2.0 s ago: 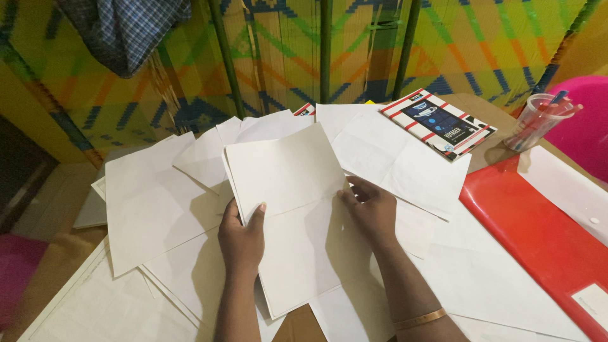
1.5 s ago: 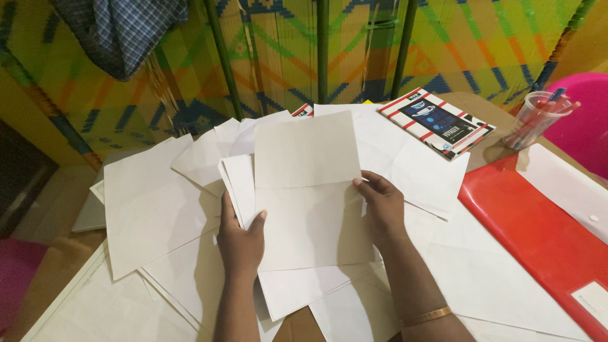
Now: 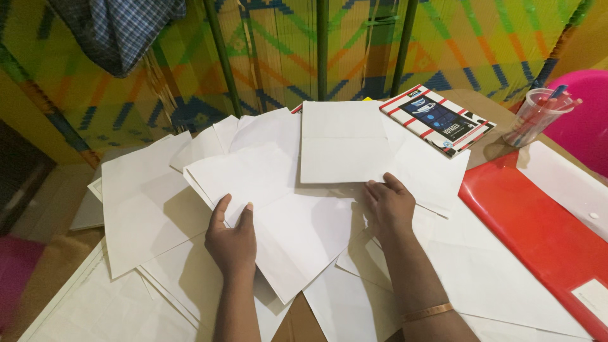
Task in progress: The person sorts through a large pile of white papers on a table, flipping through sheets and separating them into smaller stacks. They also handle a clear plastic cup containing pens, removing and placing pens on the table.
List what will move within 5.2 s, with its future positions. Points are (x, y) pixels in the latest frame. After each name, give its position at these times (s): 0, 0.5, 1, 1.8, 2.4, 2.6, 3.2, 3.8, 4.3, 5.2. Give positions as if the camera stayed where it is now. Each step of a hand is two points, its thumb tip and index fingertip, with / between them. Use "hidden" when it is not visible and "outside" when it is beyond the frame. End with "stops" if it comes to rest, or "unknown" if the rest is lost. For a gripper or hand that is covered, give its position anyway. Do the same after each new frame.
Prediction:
creased off-white paper sheet: (344, 143) (338, 136) (342, 138) (352, 139) (354, 144) (354, 141) (366, 138) stops
left hand: (250, 205)/(230, 197) (249, 206)/(230, 198) (249, 205)/(231, 198) (250, 205)/(232, 197) (251, 205)/(233, 198) (250, 205)/(233, 198) (249, 204)/(232, 197) (249, 203)/(233, 195) (235, 202)/(225, 189) (238, 203)/(236, 180)
right hand: (374, 184)/(384, 177) (374, 180)/(374, 173) (376, 180)/(376, 173) (383, 177)/(399, 173) (360, 181)/(355, 179) (354, 181)/(359, 174) (373, 172)/(386, 164) (384, 173)/(402, 160) (351, 180)/(349, 173) (327, 200)/(307, 195)

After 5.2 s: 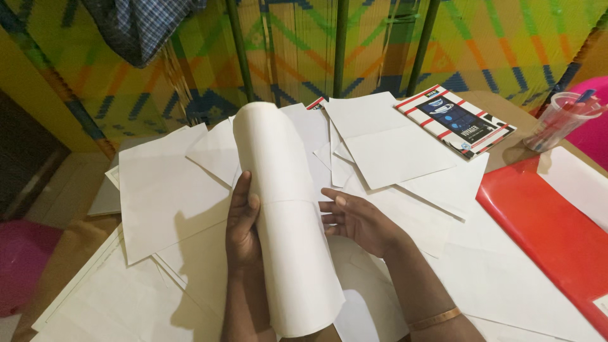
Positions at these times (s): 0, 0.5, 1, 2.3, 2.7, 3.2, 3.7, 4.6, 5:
stack of white papers: (288, 214) (318, 215) (304, 217) (302, 198) (261, 175) (289, 161) (315, 126) (265, 238) (290, 199)
left hand: (254, 198)/(252, 174) (281, 202)/(267, 183) (267, 209)/(254, 193) (271, 198)/(268, 186) (235, 193)/(216, 180) (252, 191)/(246, 187) (234, 190)/(225, 187) (216, 207)/(231, 180) (227, 197)/(235, 184)
right hand: (343, 198)/(321, 193) (358, 196)/(347, 178) (348, 201)/(349, 183) (350, 193)/(351, 165) (354, 199)/(342, 185) (352, 189)/(349, 186) (377, 180)/(380, 162) (357, 200)/(340, 175) (342, 196)/(339, 181)

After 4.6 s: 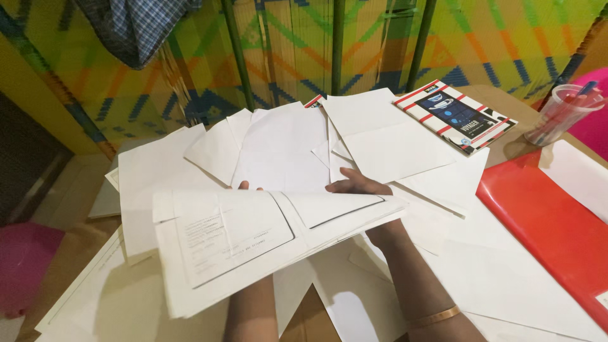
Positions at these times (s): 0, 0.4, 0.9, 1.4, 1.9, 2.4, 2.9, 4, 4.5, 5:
stack of white papers: (266, 237) (291, 197) (283, 152) (284, 166) (272, 163) (238, 179) (218, 218) (205, 228) (241, 196) (290, 178)
left hand: (216, 206)/(231, 179) (227, 197)/(235, 183) (229, 191)/(241, 179) (254, 189)/(249, 175) (251, 192)/(238, 183) (239, 199)/(240, 183) (222, 207)/(229, 192) (226, 210)/(231, 196) (236, 200)/(247, 189) (268, 194)/(261, 181)
right hand: (358, 197)/(340, 173) (343, 194)/(340, 179) (346, 183)/(344, 174) (341, 192)/(341, 180) (333, 198)/(333, 180) (398, 175)/(342, 175) (377, 173)/(332, 177) (365, 179)/(332, 181) (417, 168)/(381, 159) (419, 168)/(365, 154)

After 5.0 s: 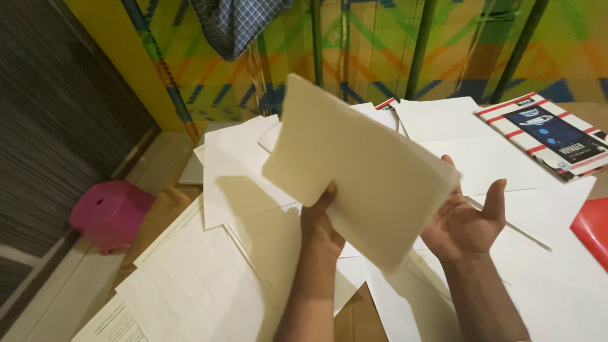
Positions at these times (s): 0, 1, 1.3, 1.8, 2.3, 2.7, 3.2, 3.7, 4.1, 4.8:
stack of white papers: (359, 173) (406, 206) (368, 212) (363, 222) (365, 223) (366, 223) (368, 224) (368, 225) (367, 225) (372, 226)
left hand: (337, 185)/(329, 173) (365, 193)/(362, 176) (342, 181)/(360, 178) (360, 190)/(357, 177) (363, 191)/(357, 177) (364, 191)/(358, 177) (365, 193)/(363, 180) (370, 193)/(365, 180) (369, 193)/(363, 178) (356, 187)/(356, 176)
right hand: (510, 181)/(446, 159) (485, 198)/(438, 155) (363, 250)/(362, 180) (348, 270)/(342, 206) (349, 272)/(341, 204) (348, 271)/(343, 204) (350, 270)/(345, 205) (352, 266)/(346, 204) (350, 266)/(347, 204) (402, 229)/(389, 170)

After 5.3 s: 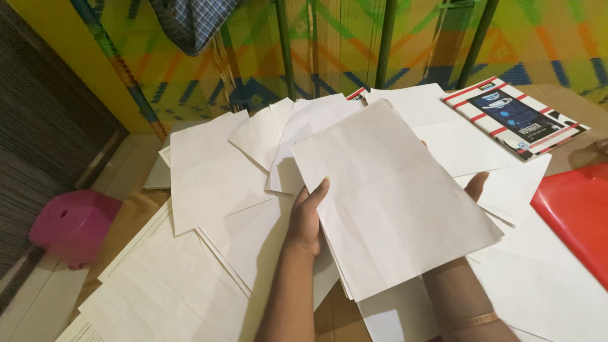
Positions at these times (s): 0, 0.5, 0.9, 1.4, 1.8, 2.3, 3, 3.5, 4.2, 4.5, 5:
stack of white papers: (394, 198) (384, 199) (375, 200) (367, 195) (341, 194) (489, 226) outside outside outside outside outside
creased white paper sheet: hidden hidden hidden hidden hidden (509, 230) outside outside outside outside outside
left hand: (325, 181)/(331, 171) (324, 185)/(331, 175) (324, 182)/(329, 173) (328, 191)/(330, 179) (325, 189)/(327, 176) (434, 207)/(433, 182) outside outside outside outside outside
right hand: (487, 185)/(424, 158) (457, 179)/(411, 163) (443, 182)/(413, 163) (443, 169)/(418, 132) (428, 173)/(417, 127) outside outside outside outside outside outside

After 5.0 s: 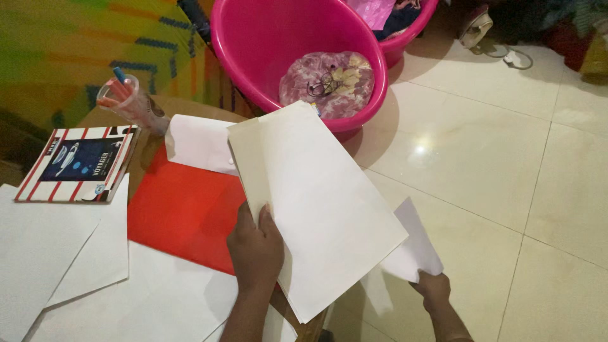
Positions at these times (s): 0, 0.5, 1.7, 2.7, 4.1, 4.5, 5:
stack of white papers: (313, 207) (314, 208) (315, 206) (271, 199) (301, 197) stops
creased white paper sheet: (413, 247) (402, 267) hidden hidden hidden hidden hidden
smooth white paper sheet: (316, 207) (317, 208) (317, 206) (354, 193) hidden hidden hidden
left hand: (265, 210)/(262, 207) (265, 210)/(260, 207) (267, 210)/(265, 207) (252, 207)/(253, 203) (257, 204)/(259, 207) stops
right hand: (419, 266)/(423, 268) (402, 267)/(405, 267) (415, 224)/(387, 218) (430, 213)/(421, 207) (402, 253)/(408, 247) (387, 265)/(389, 260) (376, 221)/(374, 216)

